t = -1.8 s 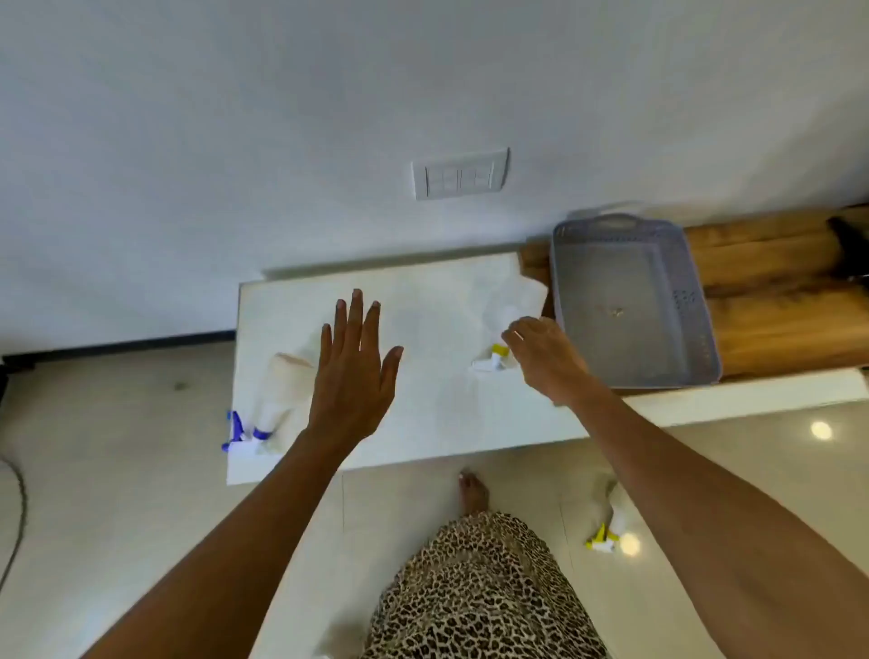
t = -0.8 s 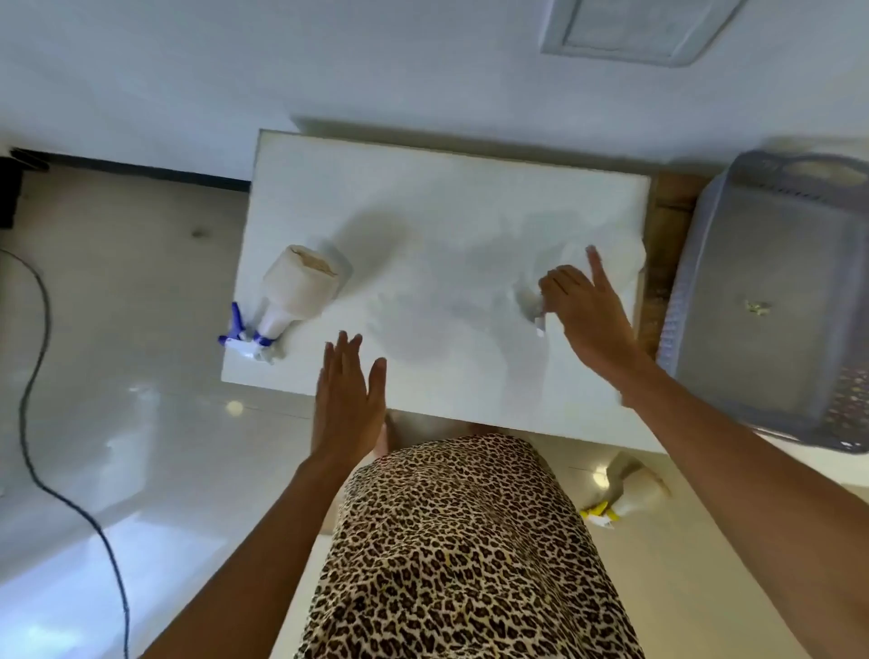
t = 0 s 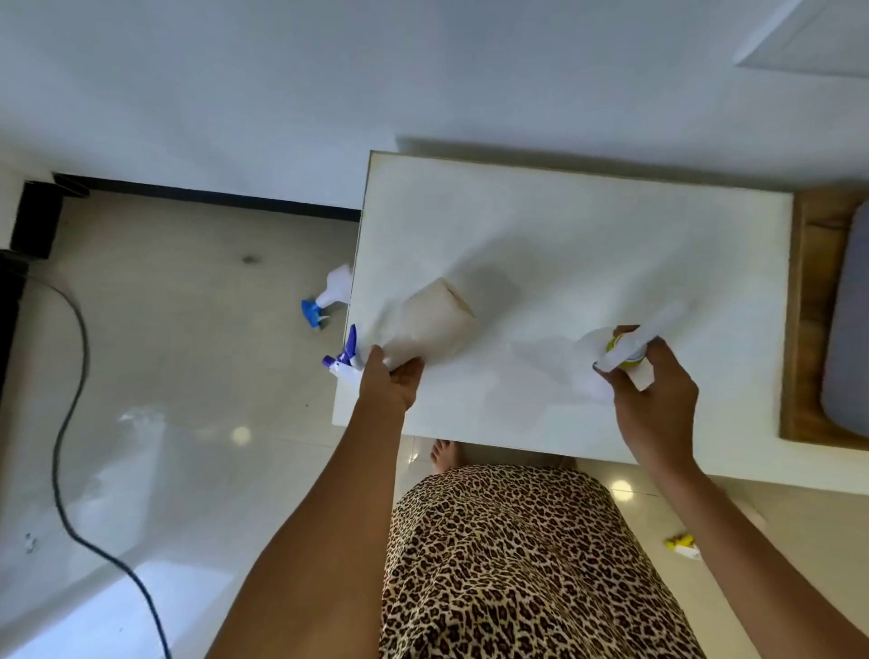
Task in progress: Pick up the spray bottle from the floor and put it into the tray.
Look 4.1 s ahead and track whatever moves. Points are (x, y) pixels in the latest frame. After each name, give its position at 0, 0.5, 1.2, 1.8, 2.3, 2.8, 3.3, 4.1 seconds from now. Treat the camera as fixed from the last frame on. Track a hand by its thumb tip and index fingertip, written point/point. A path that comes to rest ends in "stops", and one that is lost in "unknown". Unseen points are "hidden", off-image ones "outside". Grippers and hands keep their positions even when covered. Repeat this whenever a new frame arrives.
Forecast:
white spray bottle with dark blue trigger: (424, 326) (515, 314) outside outside outside outside stops
white spray bottle with white nozzle and yellow collar: (614, 357) (688, 343) outside outside outside outside stops
left hand: (384, 338)/(400, 351) (494, 274)/(481, 280) outside outside outside outside outside (737, 537)/(757, 532)
right hand: (602, 363)/(616, 332) (687, 345)/(724, 307) outside outside outside outside outside (722, 570)/(726, 544)

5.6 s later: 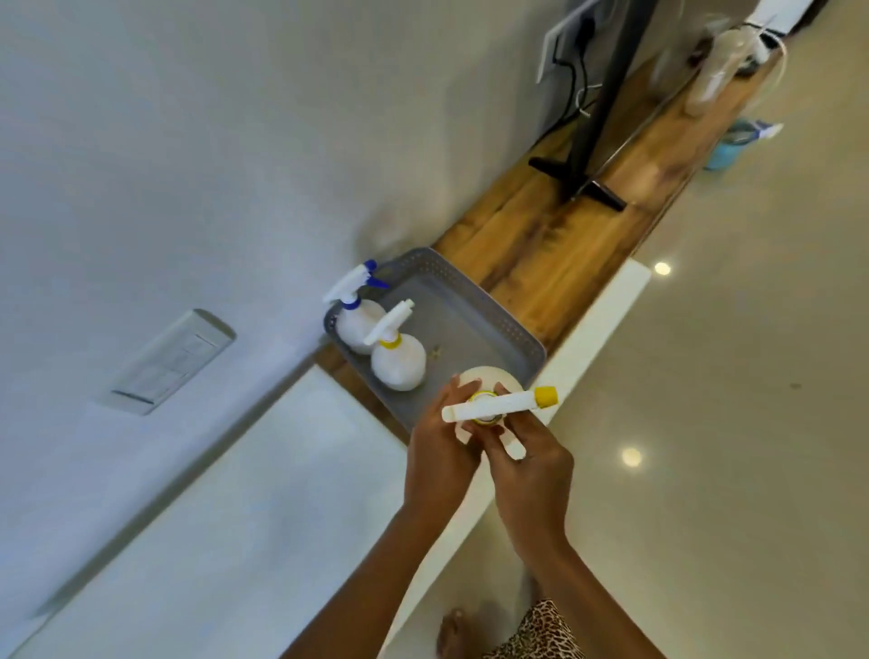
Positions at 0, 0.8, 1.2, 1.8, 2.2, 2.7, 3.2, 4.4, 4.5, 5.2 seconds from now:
spray bottle with yellow nozzle and yellow trigger: (489, 402) (440, 398) stops
spray bottle with light blue nozzle and yellow trigger: hidden hidden hidden outside outside outside outside outside outside (585, 406)
left hand: (486, 423)/(482, 376) (441, 410)/(430, 388) (441, 420)/(426, 395) (619, 590)/(619, 571) outside outside outside outside outside (620, 467)/(601, 414)
right hand: (476, 426)/(488, 393) (435, 404)/(440, 380) (450, 417)/(461, 387) (705, 612)/(720, 575) outside outside outside outside outside (603, 443)/(630, 394)

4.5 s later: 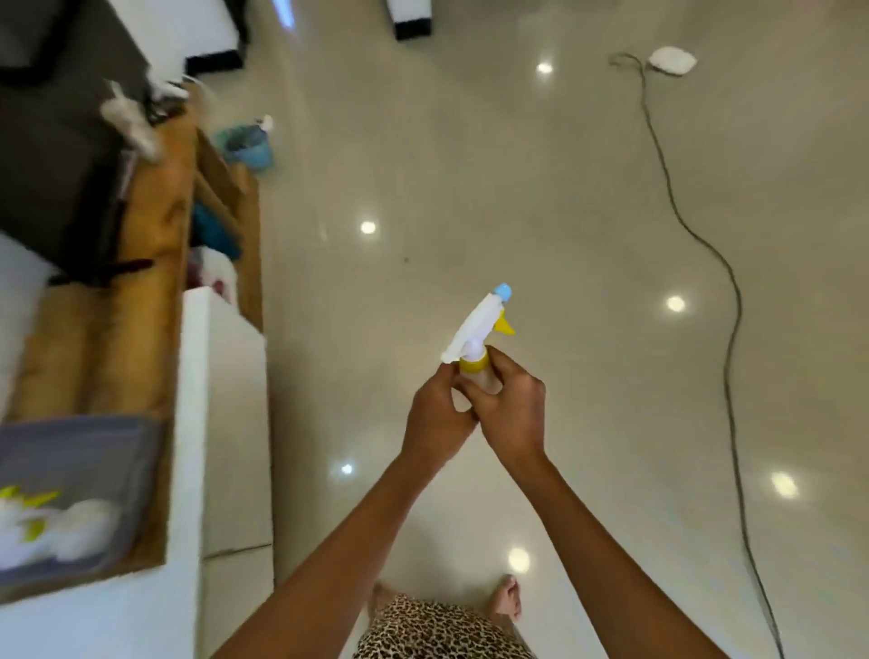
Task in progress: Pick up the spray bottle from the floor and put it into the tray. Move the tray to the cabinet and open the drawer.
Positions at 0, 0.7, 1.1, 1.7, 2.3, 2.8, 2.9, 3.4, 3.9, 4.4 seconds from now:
spray bottle with light blue nozzle and yellow trigger: (474, 367) (29, 471) (40, 441) (109, 454) stops
left hand: (470, 400)/(461, 367) outside outside outside outside outside outside outside outside outside
right hand: (443, 380)/(451, 355) outside outside (54, 465)/(68, 440) (73, 472)/(82, 446) outside outside outside outside outside

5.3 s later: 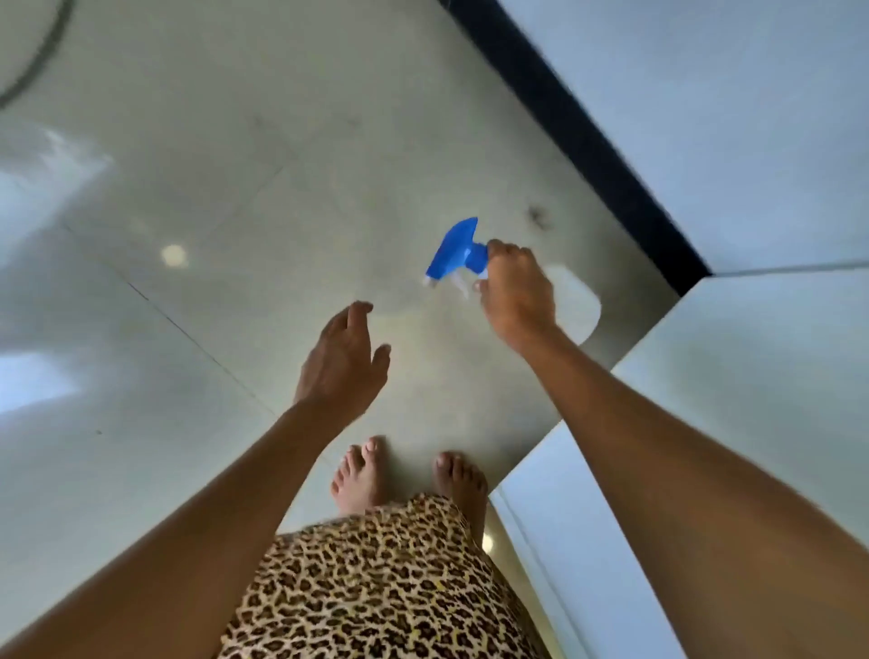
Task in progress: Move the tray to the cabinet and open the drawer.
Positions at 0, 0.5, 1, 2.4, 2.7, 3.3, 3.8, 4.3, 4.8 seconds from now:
spray bottle with blue head and orange label: (532, 288) hidden hidden hidden hidden outside outside outside outside

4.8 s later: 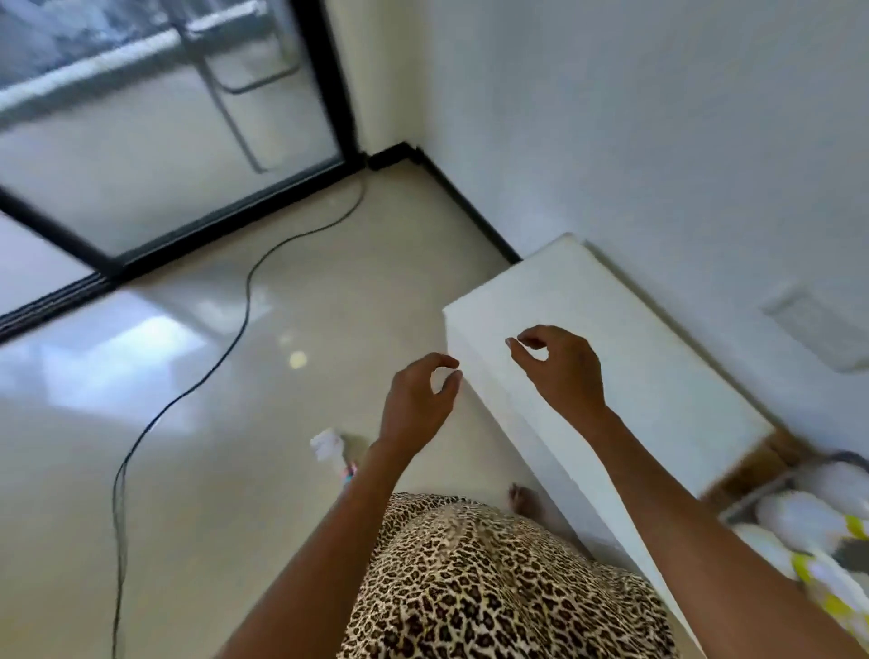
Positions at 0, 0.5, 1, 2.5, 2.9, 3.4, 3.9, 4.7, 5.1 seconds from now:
spray bottle with light blue and pink head: (333, 451) (333, 451) (333, 451) (279, 371) (325, 279) (667, 319) outside outside outside
left hand: (457, 370)/(457, 360) (291, 400)/(294, 396) (288, 451)/(292, 450) (233, 405)/(222, 392) (250, 292)/(246, 260) (609, 243)/(647, 218) outside outside outside
right hand: (511, 342)/(520, 345) (334, 347)/(344, 351) (309, 411)/(311, 412) (289, 385)/(280, 349) (328, 300)/(342, 254) (647, 313)/(700, 260) outside outside outside

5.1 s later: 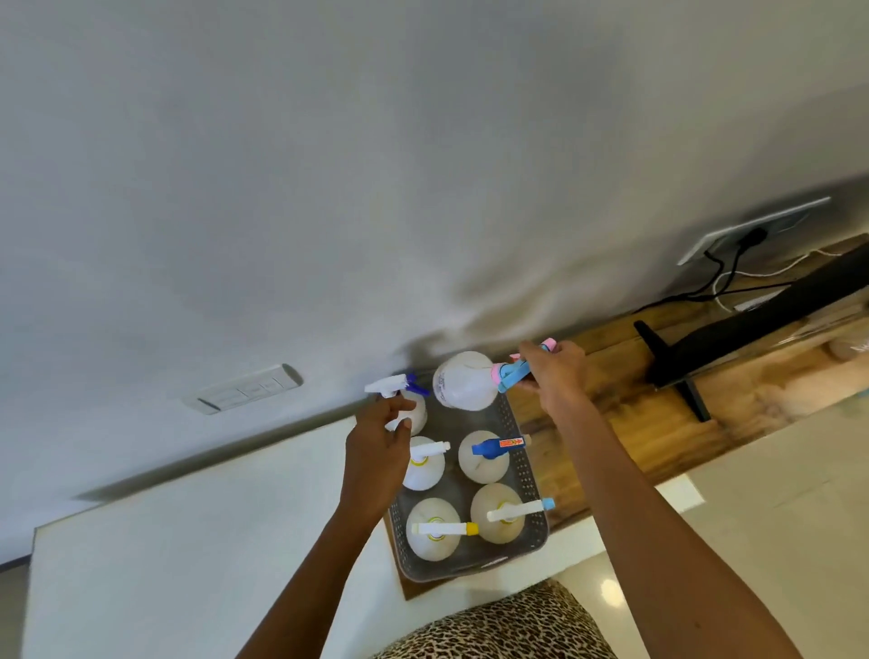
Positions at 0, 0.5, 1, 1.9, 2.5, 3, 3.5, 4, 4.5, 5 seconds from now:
white spray bottle with dark blue trigger: (406, 406) (406, 406) (406, 406) (406, 406) (406, 406) (412, 411) (399, 425) (351, 491) outside outside
white spray bottle with white nozzle and yellow collar: (422, 461) (422, 461) (422, 461) (422, 461) (422, 461) (420, 464) (416, 479) (402, 544) outside outside
spray bottle with yellow nozzle and yellow trigger: (434, 529) (434, 529) (434, 529) (434, 529) (434, 529) (435, 528) (445, 543) (466, 603) outside outside
spray bottle with light blue nozzle and yellow trigger: (498, 512) (498, 512) (498, 512) (498, 512) (498, 512) (501, 513) (507, 513) (513, 521) (363, 605) (242, 594)
spray bottle with blue head and orange label: (485, 454) (485, 454) (485, 454) (485, 454) (485, 454) (485, 456) (483, 457) (461, 474) (283, 591) (174, 613)
spray bottle with light blue and pink head: (474, 379) (482, 388) (475, 399) (476, 403) (476, 403) (478, 402) (465, 403) (411, 424) (192, 585) (86, 637)
grey perforated plastic tray: (458, 470) (458, 470) (458, 470) (458, 470) (458, 470) (451, 468) (449, 473) (431, 509) (287, 651) outside
left hand: (403, 417)/(406, 400) (421, 408)/(419, 370) (421, 437)/(428, 379) (415, 432)/(414, 379) (413, 345)/(412, 363) (435, 378)/(435, 387) (418, 385)/(418, 388) (340, 440)/(344, 440) outside outside
right hand: (520, 346)/(539, 352) (500, 368)/(518, 369) (483, 369)/(498, 377) (494, 381)/(512, 389) (556, 526)/(564, 529) (498, 551)/(515, 548) (505, 556)/(525, 535) (535, 557)/(545, 530) (426, 608)/(421, 563) (302, 583)/(295, 550)

